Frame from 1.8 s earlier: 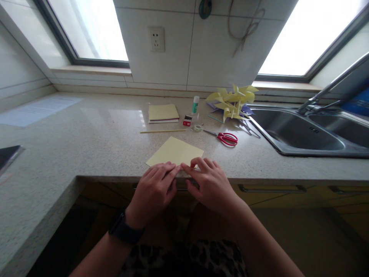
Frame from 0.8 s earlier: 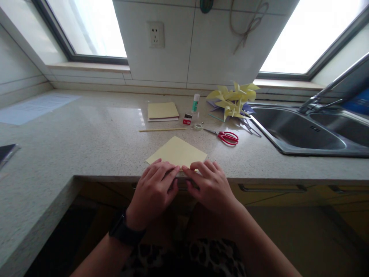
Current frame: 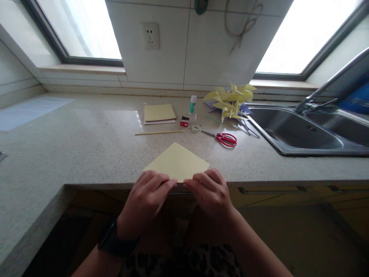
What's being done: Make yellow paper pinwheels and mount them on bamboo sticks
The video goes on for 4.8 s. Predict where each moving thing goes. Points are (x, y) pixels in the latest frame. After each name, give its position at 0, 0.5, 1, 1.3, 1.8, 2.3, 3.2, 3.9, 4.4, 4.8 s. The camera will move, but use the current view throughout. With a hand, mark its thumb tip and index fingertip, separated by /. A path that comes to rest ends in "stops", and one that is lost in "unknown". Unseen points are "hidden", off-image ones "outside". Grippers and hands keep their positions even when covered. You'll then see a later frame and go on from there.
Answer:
left hand: (171, 188)/(177, 182) (172, 190)/(179, 177) (172, 195)/(176, 178) (173, 195)/(176, 177) (179, 200)/(183, 180) (181, 195)/(183, 177) (176, 191)/(182, 174) (176, 191)/(182, 184) (173, 190)/(183, 180) (172, 191)/(181, 180)
right hand: (188, 184)/(186, 183) (187, 183)/(185, 177) (189, 184)/(185, 178) (190, 184)/(186, 181) (189, 184)/(185, 179) (188, 183)/(184, 173) (184, 186)/(181, 172) (191, 187)/(188, 186) (191, 185)/(187, 182) (192, 186)/(187, 180)

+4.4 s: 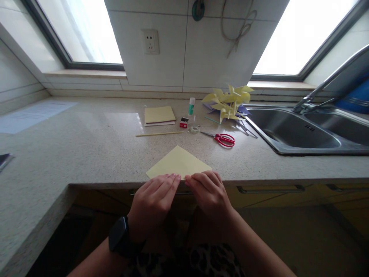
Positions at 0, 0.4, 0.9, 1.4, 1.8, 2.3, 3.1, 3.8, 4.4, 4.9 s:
left hand: (173, 188)/(182, 179) (172, 189)/(180, 178) (170, 186)/(176, 183) (168, 189)/(176, 178) (169, 191)/(176, 177) (168, 187)/(175, 181) (169, 186)/(176, 181) (172, 183)/(177, 184) (174, 190)/(180, 178) (172, 192)/(179, 174)
right hand: (190, 184)/(185, 180) (191, 185)/(186, 179) (192, 182)/(189, 184) (191, 183)/(188, 178) (191, 183)/(187, 174) (193, 184)/(190, 183) (191, 183)/(189, 182) (188, 180)/(188, 185) (190, 183)/(185, 179) (187, 189)/(185, 173)

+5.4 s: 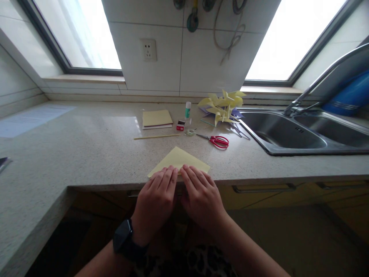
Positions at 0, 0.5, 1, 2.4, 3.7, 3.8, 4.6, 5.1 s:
yellow square paper sheet: (179, 163) (179, 160) (179, 159) (180, 167) (178, 156) stops
left hand: (172, 186)/(178, 169) (175, 186)/(178, 166) (174, 186)/(178, 164) (173, 186)/(181, 179) (182, 199)/(179, 159) (183, 199)/(178, 158) (170, 166)/(174, 157) (173, 169)/(174, 155)
right hand: (184, 189)/(180, 169) (182, 187)/(180, 166) (182, 186)/(180, 164) (186, 184)/(181, 180) (181, 183)/(178, 177) (178, 184)/(177, 181) (184, 188)/(175, 176) (189, 191)/(180, 177)

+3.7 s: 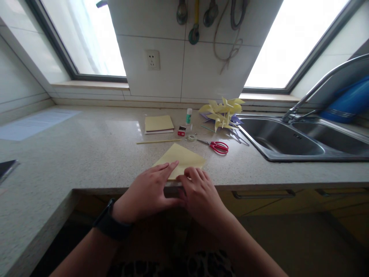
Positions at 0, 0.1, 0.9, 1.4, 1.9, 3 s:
left hand: (183, 204)/(180, 164) (184, 203)/(179, 163) (172, 171)/(175, 162) (174, 173)/(175, 160) stops
right hand: (182, 188)/(179, 181) (179, 189)/(178, 185) (184, 192)/(176, 180) (189, 196)/(180, 182) (191, 196)/(182, 186) (187, 193)/(179, 181)

